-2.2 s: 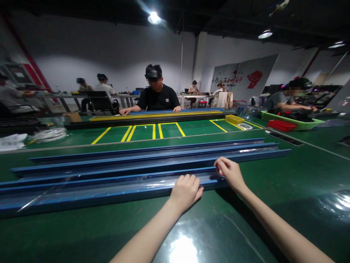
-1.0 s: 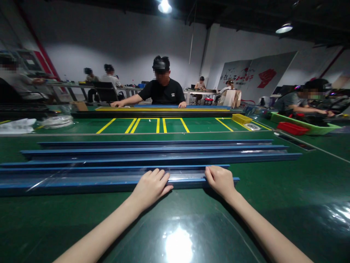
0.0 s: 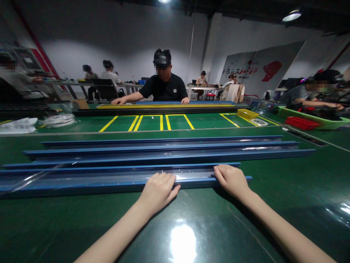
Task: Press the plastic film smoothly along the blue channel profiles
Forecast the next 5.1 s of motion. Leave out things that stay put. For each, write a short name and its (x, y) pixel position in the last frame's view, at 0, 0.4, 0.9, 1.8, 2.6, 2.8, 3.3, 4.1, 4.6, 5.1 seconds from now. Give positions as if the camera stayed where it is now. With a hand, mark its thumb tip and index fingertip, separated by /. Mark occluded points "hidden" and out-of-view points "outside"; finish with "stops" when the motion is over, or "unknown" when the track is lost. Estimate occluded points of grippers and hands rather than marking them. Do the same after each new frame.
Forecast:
long blue channel profile with clear film: (123, 180) (124, 180) (122, 179) (122, 179) (123, 179) (122, 180) (116, 180) (112, 180) (121, 180) (132, 177)
left hand: (178, 186)/(173, 184) (177, 185)/(171, 185) (177, 186)/(175, 180) (177, 186)/(175, 179) (177, 185)/(174, 181) (177, 185)/(173, 181) (179, 185)/(173, 183) (179, 185)/(172, 183) (178, 184)/(173, 176) (178, 183)/(173, 171)
right hand: (215, 168)/(218, 177) (215, 168)/(218, 177) (214, 168)/(218, 177) (214, 168)/(218, 177) (215, 168)/(218, 178) (214, 168)/(218, 178) (212, 167)/(216, 178) (184, 169)/(189, 174) (197, 167)/(201, 174) (217, 164)/(220, 173)

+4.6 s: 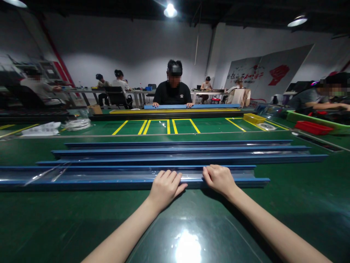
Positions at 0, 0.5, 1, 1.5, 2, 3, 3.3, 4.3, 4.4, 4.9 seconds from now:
long blue channel profile with clear film: (134, 178) (143, 177) (146, 176) (146, 176) (146, 176) (147, 176) (146, 176) (144, 176) (143, 176) (138, 176)
left hand: (186, 184)/(181, 176) (186, 183)/(181, 172) (186, 183)/(178, 180) stops
right hand: (204, 168)/(208, 176) (223, 166)/(227, 175) (222, 167)/(227, 176) (221, 167)/(226, 176) (221, 166)/(227, 176) (222, 166)/(226, 176) (222, 166)/(226, 176) (220, 168)/(224, 177) (219, 168)/(223, 178) (209, 167)/(216, 174)

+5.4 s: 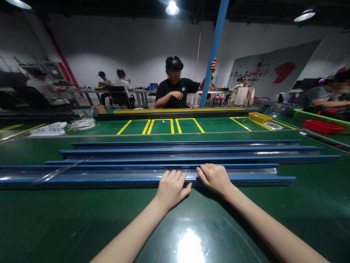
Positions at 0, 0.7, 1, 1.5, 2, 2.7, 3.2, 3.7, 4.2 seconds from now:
long blue channel profile with clear film: (146, 176) (157, 176) (165, 176) (168, 176) stops
left hand: (189, 183)/(184, 181) (191, 183)/(191, 176) (192, 182)/(187, 171) (191, 183)/(185, 177) (191, 183)/(183, 180) stops
right hand: (198, 168)/(203, 174) (216, 167)/(222, 174) (232, 166)/(237, 174) stops

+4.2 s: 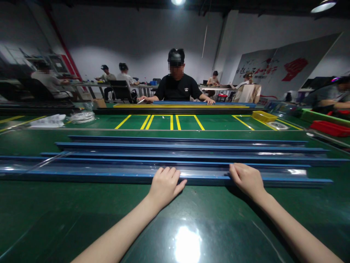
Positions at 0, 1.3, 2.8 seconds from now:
left hand: (185, 180)/(177, 179) (185, 180)/(178, 178) (184, 181)/(180, 172)
right hand: (230, 166)/(234, 176) (205, 164)/(209, 174) (224, 165)/(228, 174)

